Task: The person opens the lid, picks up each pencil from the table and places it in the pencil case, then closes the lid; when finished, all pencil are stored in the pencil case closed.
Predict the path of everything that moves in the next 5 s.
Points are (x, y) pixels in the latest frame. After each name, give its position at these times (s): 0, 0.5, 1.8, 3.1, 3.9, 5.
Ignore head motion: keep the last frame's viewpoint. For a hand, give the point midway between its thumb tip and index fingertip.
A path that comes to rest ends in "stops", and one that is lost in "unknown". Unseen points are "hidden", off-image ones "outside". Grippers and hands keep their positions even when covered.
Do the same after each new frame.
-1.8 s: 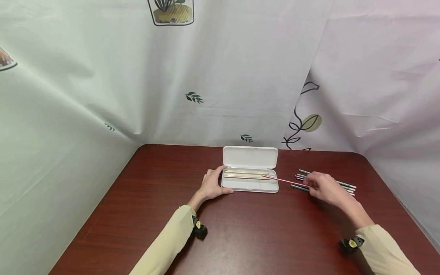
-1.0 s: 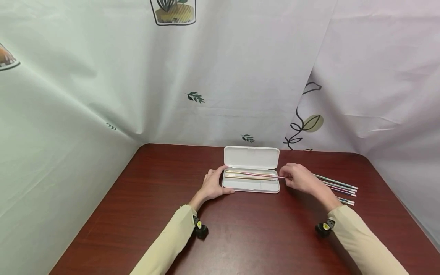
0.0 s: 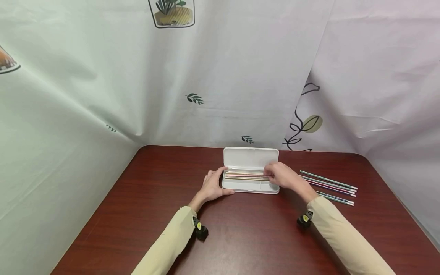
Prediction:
teal-green pencil: (322, 193) (322, 193) (322, 193) (322, 193) (322, 193) (296, 183)
right hand: (268, 179) (265, 179) (330, 199) (341, 203) (340, 205) (319, 192)

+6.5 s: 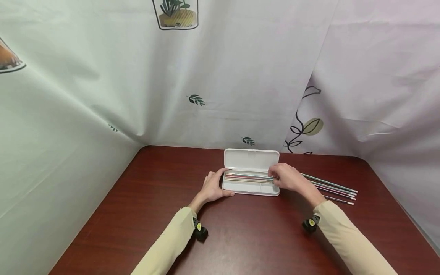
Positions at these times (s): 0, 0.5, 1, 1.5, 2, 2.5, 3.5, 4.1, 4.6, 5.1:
blue patterned pencil: (322, 196) (322, 196) (322, 196) (322, 196) (322, 196) (322, 196) (323, 196) (323, 196) (321, 195) (310, 188)
right hand: (273, 181) (266, 180) (264, 181) (289, 180) (325, 196) (337, 202) (339, 204) (340, 205) (339, 204) (328, 197)

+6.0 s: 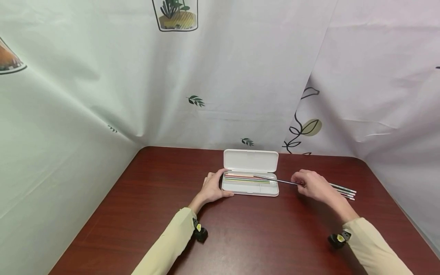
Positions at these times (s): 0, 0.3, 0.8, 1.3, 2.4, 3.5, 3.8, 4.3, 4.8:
blue patterned pencil: (278, 180) (269, 179) (255, 177) (250, 178) stops
right hand: (296, 186) (287, 184) (276, 182) (269, 183) (262, 183) (318, 189) (333, 196) (336, 197) (337, 198)

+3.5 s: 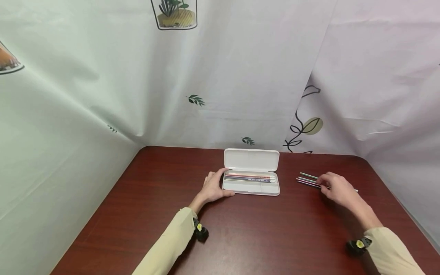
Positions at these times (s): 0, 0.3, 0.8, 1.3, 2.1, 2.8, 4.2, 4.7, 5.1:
dark blue pencil: (326, 189) (326, 189) (326, 189) (325, 189) (325, 190) (314, 183) (270, 176) (256, 175) (250, 177)
right hand: (320, 188) (334, 194) (338, 196) (338, 197) (338, 198) (328, 192) (285, 181) (274, 181) (268, 181)

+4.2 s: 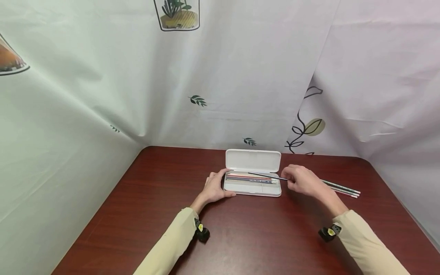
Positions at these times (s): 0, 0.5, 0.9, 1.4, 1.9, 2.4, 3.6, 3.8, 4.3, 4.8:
dark blue pencil: (272, 176) (257, 176) (252, 177) stops
right hand: (286, 182) (276, 182) (270, 182) (263, 182) (261, 183) (277, 177) (340, 195) stops

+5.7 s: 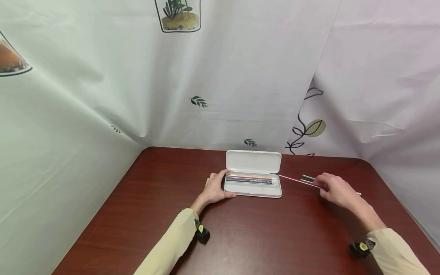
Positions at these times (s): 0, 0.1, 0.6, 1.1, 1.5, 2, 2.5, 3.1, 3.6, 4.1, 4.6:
pink pencil: (305, 183) (302, 182) (285, 179) (269, 177) (258, 176) (252, 176) stops
right hand: (318, 190) (315, 190) (300, 185) (285, 182) (277, 181) (267, 180) (262, 180) (261, 180) (282, 176) (322, 185) (338, 193)

